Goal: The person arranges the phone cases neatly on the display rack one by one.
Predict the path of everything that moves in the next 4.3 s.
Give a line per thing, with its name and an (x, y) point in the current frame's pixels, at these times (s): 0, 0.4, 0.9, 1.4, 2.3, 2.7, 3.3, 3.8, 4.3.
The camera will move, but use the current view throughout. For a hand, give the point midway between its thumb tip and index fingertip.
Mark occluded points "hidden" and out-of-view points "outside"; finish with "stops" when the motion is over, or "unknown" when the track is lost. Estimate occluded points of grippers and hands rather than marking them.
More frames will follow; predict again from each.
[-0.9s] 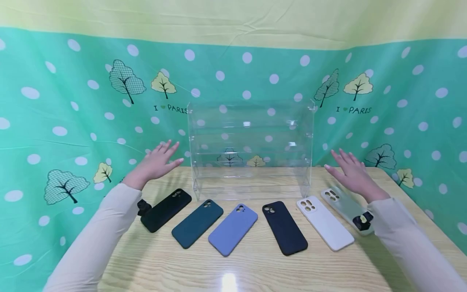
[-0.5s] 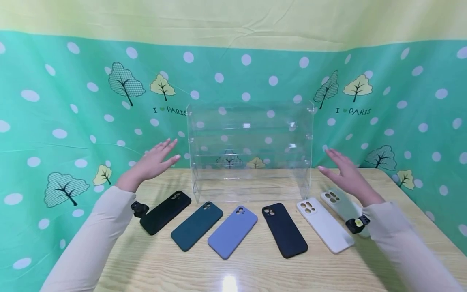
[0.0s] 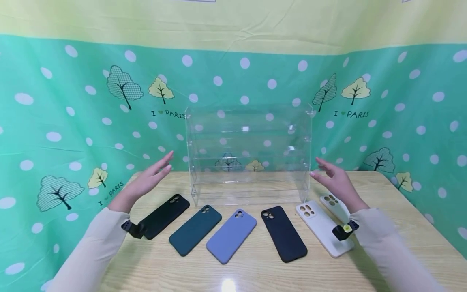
black phone case: (164, 217) (164, 217) (164, 217) (164, 217) (167, 217) (166, 216) (165, 215) (165, 204) (183, 163)
left hand: (168, 159) (164, 171) (167, 191) (172, 199) (174, 203) (175, 201) (170, 195) (168, 183) (179, 141)
right hand: (314, 165) (309, 171) (306, 178) (306, 181) (306, 184) stops

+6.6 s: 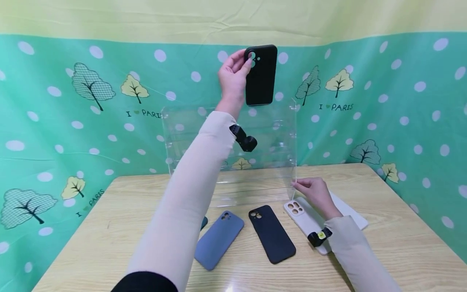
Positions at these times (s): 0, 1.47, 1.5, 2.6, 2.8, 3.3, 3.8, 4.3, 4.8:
black phone case: (260, 75) (263, 97) stops
dark green phone case: (204, 222) (204, 222) (204, 222) (204, 222) (204, 222) (204, 222) (204, 222) (204, 222) (182, 238)
left hand: (247, 50) (249, 75) (248, 75) (193, 177) (188, 194) (185, 210) (184, 217) (185, 220) (188, 223)

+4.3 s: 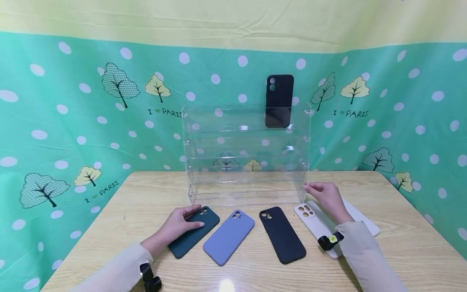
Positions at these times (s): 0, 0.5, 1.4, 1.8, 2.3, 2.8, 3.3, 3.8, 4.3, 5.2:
dark green phone case: (194, 232) (195, 232) (197, 231) (197, 231) (192, 234) (190, 228) (199, 198) (212, 153) (213, 114) (208, 74)
left hand: (199, 216) (201, 218) (206, 217) (207, 217) (203, 210) (201, 204) (199, 179) (203, 131) (202, 87) (189, 48)

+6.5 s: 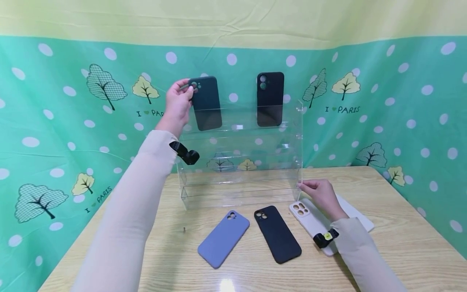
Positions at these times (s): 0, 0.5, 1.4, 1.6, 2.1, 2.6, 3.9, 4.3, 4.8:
left hand: (189, 81) (190, 84) (189, 106) (195, 129) (215, 191) (223, 218) (232, 224) stops

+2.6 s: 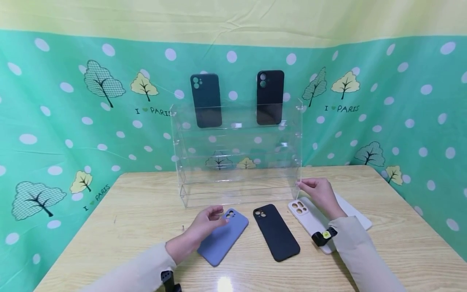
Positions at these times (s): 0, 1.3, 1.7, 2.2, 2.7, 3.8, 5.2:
lavender phone case: (223, 237) (224, 236) (224, 237) (223, 236) (221, 240) (214, 205) (251, 106)
left hand: (222, 216) (231, 223) (231, 222) (232, 222) (232, 216) (211, 176) (235, 79)

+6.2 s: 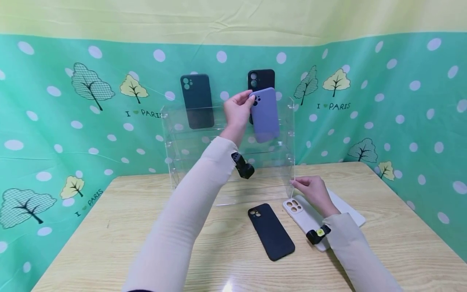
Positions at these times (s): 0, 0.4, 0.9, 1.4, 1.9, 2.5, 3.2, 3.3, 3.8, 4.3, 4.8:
lavender phone case: (265, 115) (267, 121) (267, 126) stops
left hand: (251, 90) (256, 96) (258, 101) (256, 103) (253, 107) (251, 107) (215, 149) (204, 157) (166, 177) (165, 184) (170, 191)
right hand: (290, 182) (291, 182) (290, 182) (291, 182) (290, 182) (290, 182) (290, 182) (290, 182) (290, 182) (299, 183) (310, 183)

